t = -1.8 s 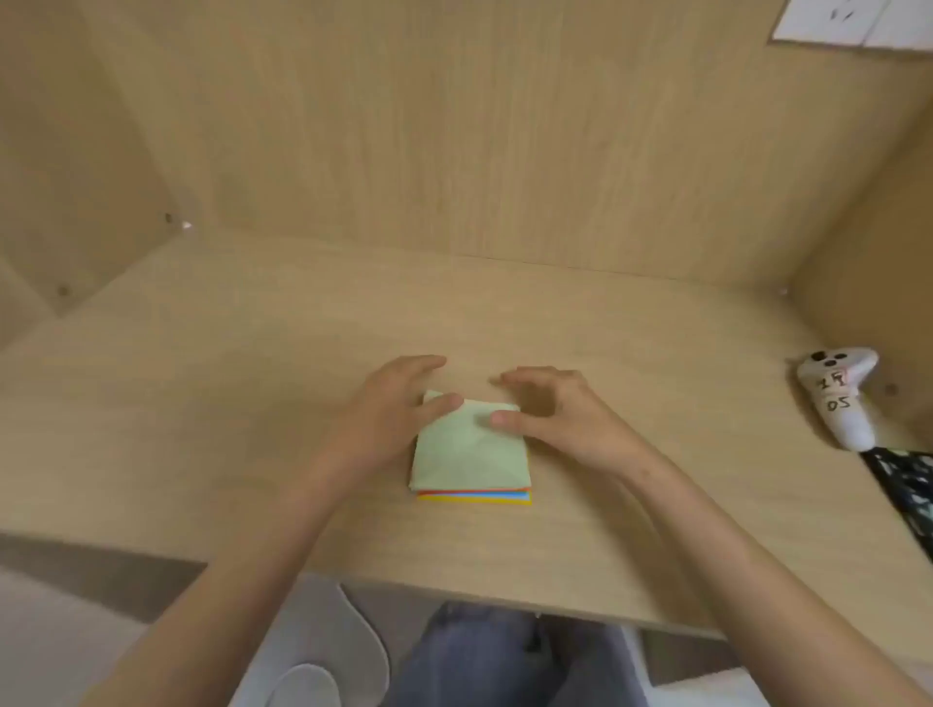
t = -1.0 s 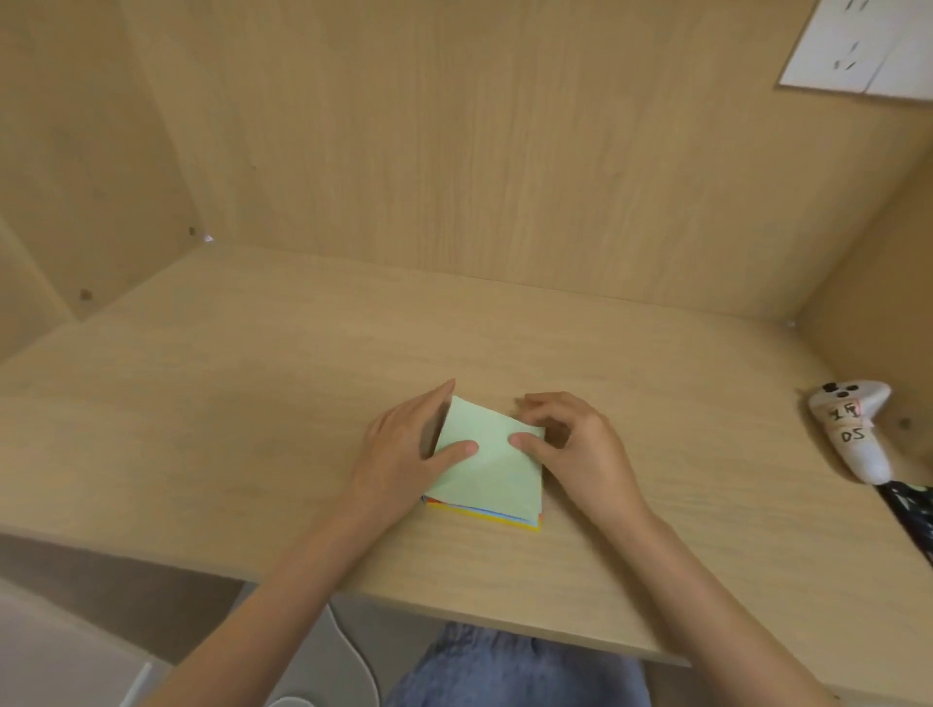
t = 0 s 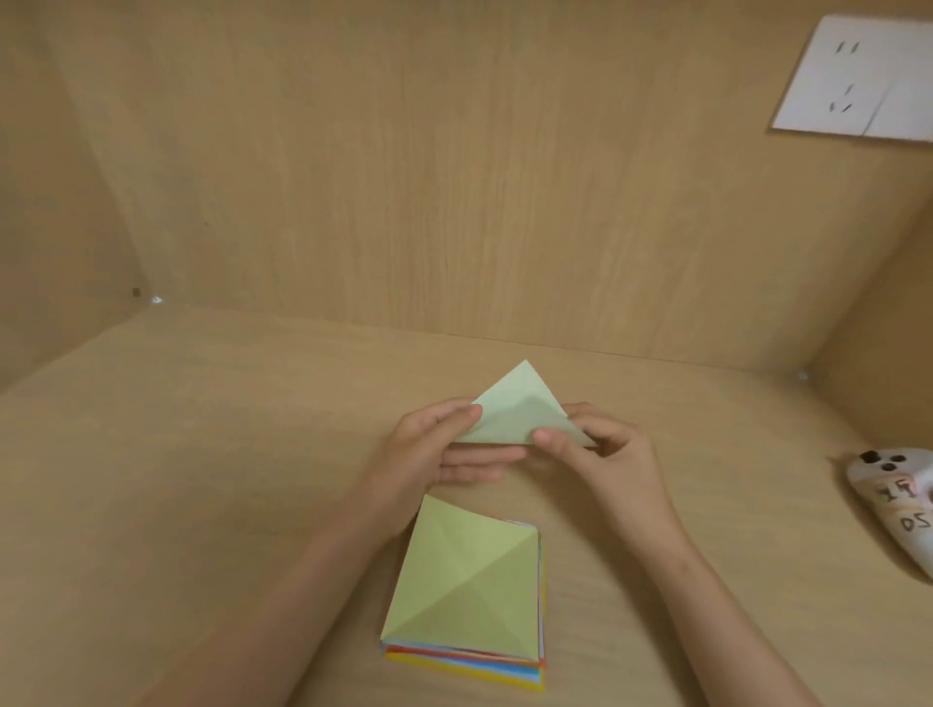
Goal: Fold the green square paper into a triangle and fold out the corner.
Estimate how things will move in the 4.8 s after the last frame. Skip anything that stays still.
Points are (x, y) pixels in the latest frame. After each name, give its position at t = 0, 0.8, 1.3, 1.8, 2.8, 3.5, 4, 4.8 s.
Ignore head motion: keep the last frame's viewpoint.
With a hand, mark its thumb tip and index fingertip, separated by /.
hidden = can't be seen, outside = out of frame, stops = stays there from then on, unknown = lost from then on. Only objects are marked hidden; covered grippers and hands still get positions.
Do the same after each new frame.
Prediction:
green square paper: (519, 411) (538, 406) (511, 407) (527, 403) (525, 395) (516, 419) (525, 411) (529, 419)
left hand: (482, 405)/(508, 407) (519, 435)/(513, 423) (487, 406)/(493, 390) (522, 421)/(511, 386) (440, 371)/(435, 346) (503, 425)/(512, 420) (523, 426)/(530, 434) (527, 450)/(524, 433)
right hand: (533, 436)/(532, 439) (547, 411)/(554, 417) (580, 428)/(532, 399) (542, 420)/(551, 420) (537, 424)/(563, 374) (522, 455)/(515, 432) (531, 430)/(539, 439) (537, 424)/(545, 408)

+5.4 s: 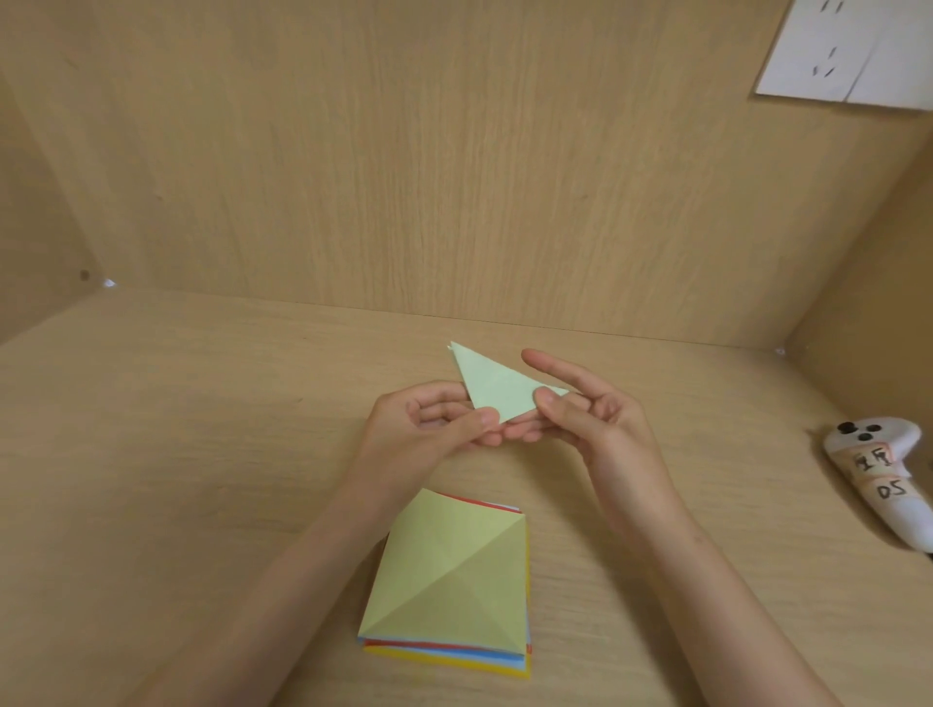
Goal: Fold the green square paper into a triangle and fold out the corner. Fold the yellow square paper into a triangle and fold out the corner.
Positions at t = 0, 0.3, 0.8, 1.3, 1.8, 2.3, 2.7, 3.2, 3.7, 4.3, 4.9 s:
green square paper: (500, 388) (482, 381) (520, 437) (482, 424) (454, 419) stops
yellow square paper: (450, 571) (450, 571) (450, 571) (450, 571) (450, 571) (448, 561) (459, 514) (482, 423) (499, 412) (503, 412) (480, 416)
left hand: (495, 416)/(494, 399) (475, 400)/(483, 398) (504, 423)/(506, 428) (473, 392)/(475, 378) (432, 407)/(447, 403) (440, 388)/(458, 396) (431, 360)/(463, 381) (460, 405)/(460, 374) (468, 388)/(489, 380) (485, 418)/(476, 349) (474, 394)/(468, 387)
right hand: (536, 390)/(522, 350) (584, 373)/(563, 327) (499, 409)/(503, 417) (518, 400)/(508, 404) (490, 432)/(494, 435) (445, 528)/(441, 489) (478, 462)/(490, 454) (558, 442)/(504, 401) (510, 415)/(510, 421) (520, 411)/(534, 377) (475, 440)/(479, 417)

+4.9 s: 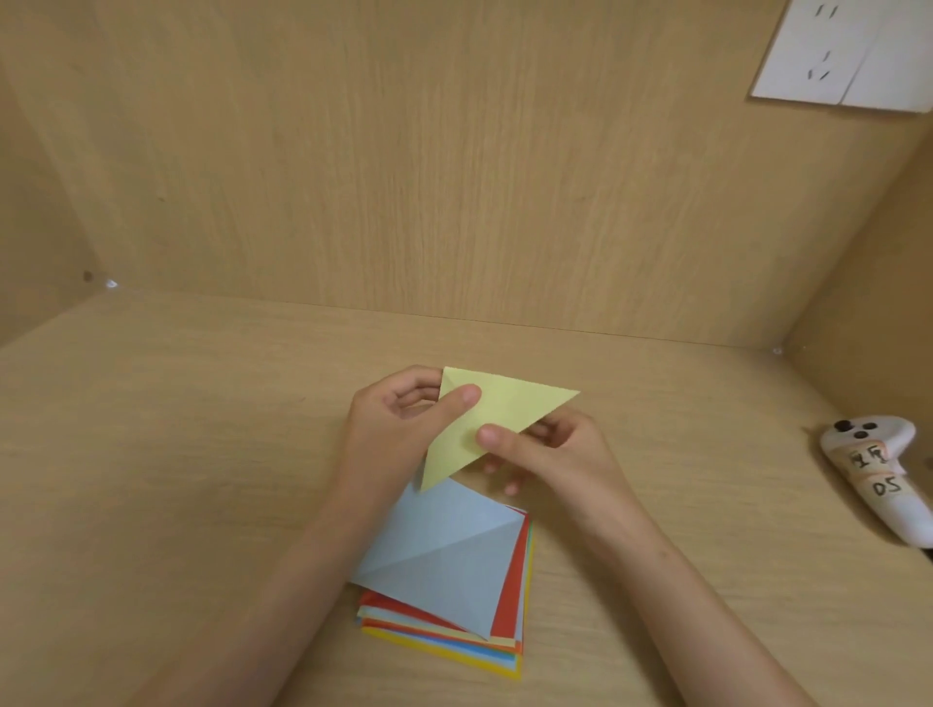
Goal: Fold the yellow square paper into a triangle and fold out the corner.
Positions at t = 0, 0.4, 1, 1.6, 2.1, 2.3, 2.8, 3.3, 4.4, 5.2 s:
yellow square paper: (483, 414) (490, 405) (449, 392) (484, 423) (497, 432) (495, 432) (473, 407) (495, 387) (488, 423) (492, 423)
left hand: (476, 393)/(470, 386) (477, 397)/(470, 388) (458, 376)/(453, 380) (497, 410)/(491, 407) (526, 466)/(521, 435) (526, 466)/(512, 453) (509, 432)/(506, 411) (466, 389)/(493, 405) (468, 388)/(476, 370) (472, 387)/(469, 379)
right hand: (477, 437)/(481, 415) (496, 413)/(497, 431) (469, 445)/(473, 461) (503, 419)/(508, 426) (545, 386)/(556, 408) (589, 366)/(590, 371) (498, 432)/(481, 415) (504, 422)/(506, 411) (507, 412)/(502, 410) (515, 408)/(499, 412)

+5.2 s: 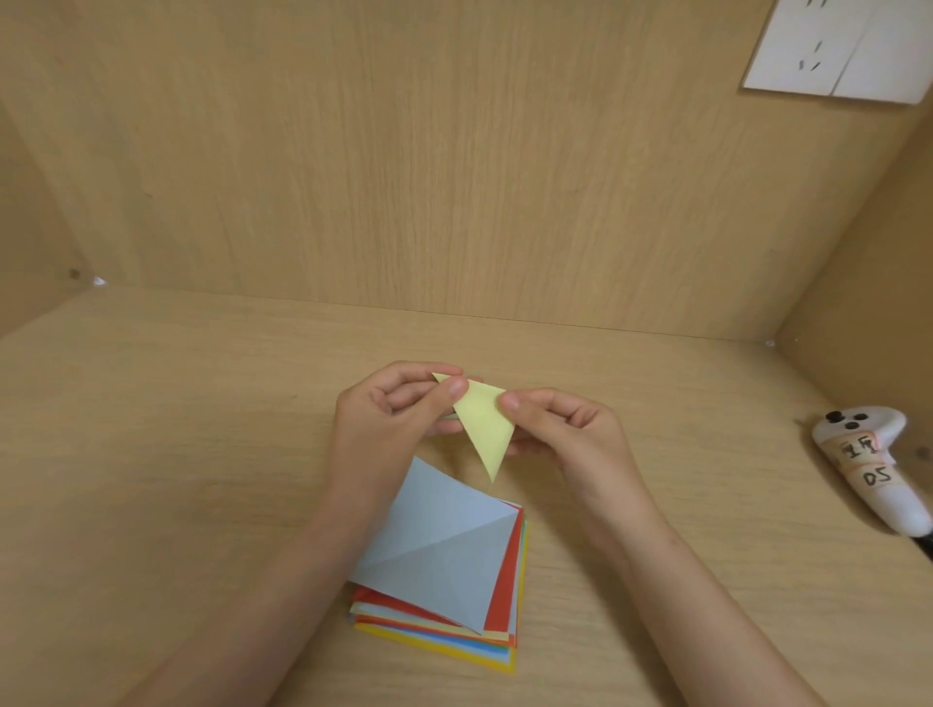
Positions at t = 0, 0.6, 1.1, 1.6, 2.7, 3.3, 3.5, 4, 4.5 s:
yellow square paper: (484, 417) (478, 424) (470, 458) (455, 431) (451, 425) (492, 404) (514, 413) (499, 427) (499, 427)
blue square paper: (434, 544) (434, 544) (434, 544) (434, 544) (434, 544) (434, 544) (434, 544) (428, 535) (436, 510)
left hand: (464, 381)/(461, 373) (480, 392)/(475, 394) (488, 408)/(488, 408) (457, 378)/(455, 384) (450, 375)/(452, 384) (464, 381)/(474, 383) (443, 392)/(441, 396) (447, 475)/(434, 436) (453, 438)/(439, 429)
right hand: (507, 401)/(492, 406) (499, 408)/(488, 416) (478, 431)/(478, 439) (479, 429)/(478, 447) (488, 433)/(488, 442) (510, 413)/(512, 403) (540, 408)/(537, 402) (530, 398)/(522, 397) (463, 469)/(473, 459)

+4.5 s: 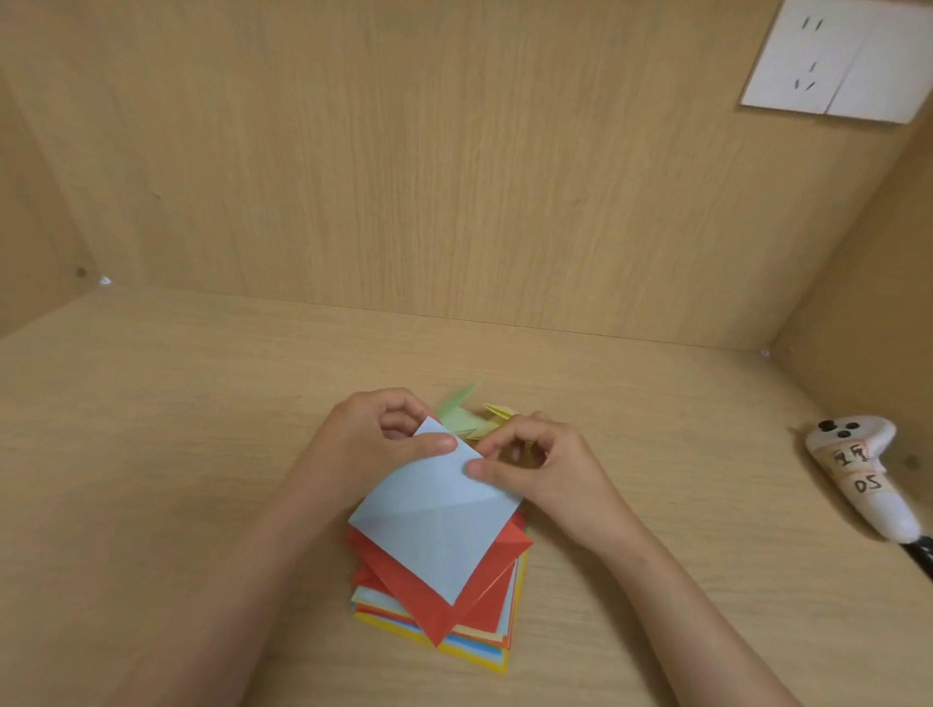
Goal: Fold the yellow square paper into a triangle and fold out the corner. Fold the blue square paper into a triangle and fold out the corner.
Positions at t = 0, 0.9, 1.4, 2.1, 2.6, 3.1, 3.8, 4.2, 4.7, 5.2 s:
blue square paper: (439, 509) (476, 413) (499, 398) (486, 411) (476, 390) (500, 384) (519, 388) (488, 455) (482, 408) (495, 400)
left hand: (454, 440)/(441, 431) (429, 393)/(443, 372) (461, 381)/(478, 383) (485, 444)/(479, 410) (482, 418)/(475, 399) (485, 426)/(491, 397) (487, 429)/(504, 380) (476, 423)/(479, 408) (457, 403)/(458, 372) (475, 404)/(485, 395)
right hand: (464, 470)/(474, 461) (547, 439)/(496, 416) (508, 412)/(511, 425) (494, 427)/(511, 380) (491, 429)/(491, 401) (518, 403)/(530, 373) (589, 378)/(577, 340) (552, 381)/(524, 352) (489, 439)/(481, 418) (506, 414)/(512, 397)

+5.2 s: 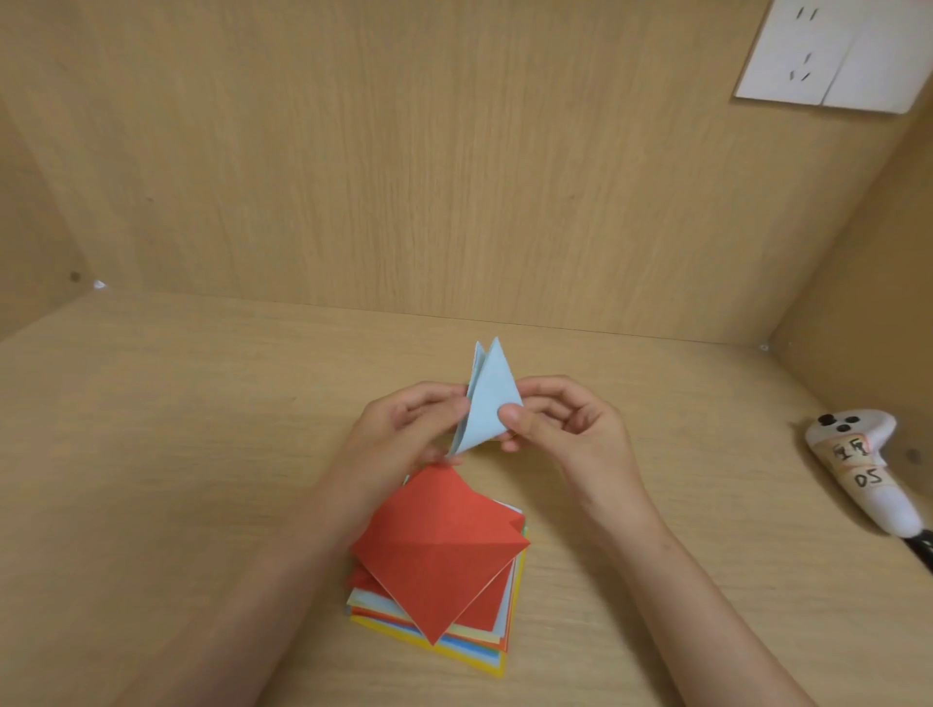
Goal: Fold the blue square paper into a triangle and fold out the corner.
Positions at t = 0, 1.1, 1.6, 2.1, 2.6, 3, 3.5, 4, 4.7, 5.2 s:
blue square paper: (488, 399) (472, 429) (480, 423) (477, 418) (464, 459) (458, 444) (445, 425) (440, 423) (543, 407) (549, 423)
left hand: (470, 404)/(481, 394) (454, 393)/(455, 381) (456, 388)/(454, 380) (449, 386)/(446, 378) (491, 423)/(488, 416) (467, 402)/(469, 411) (441, 384)/(444, 392) (433, 381)/(437, 386) (479, 467)/(456, 443) (457, 473)/(446, 457)
right hand: (501, 413)/(508, 395) (491, 412)/(485, 424) (495, 409)/(494, 425) (492, 410)/(479, 423) (466, 442)/(479, 468) (468, 439)/(463, 464) (469, 438)/(473, 468) (494, 410)/(510, 455) (575, 405)/(560, 394) (582, 404)/(570, 399)

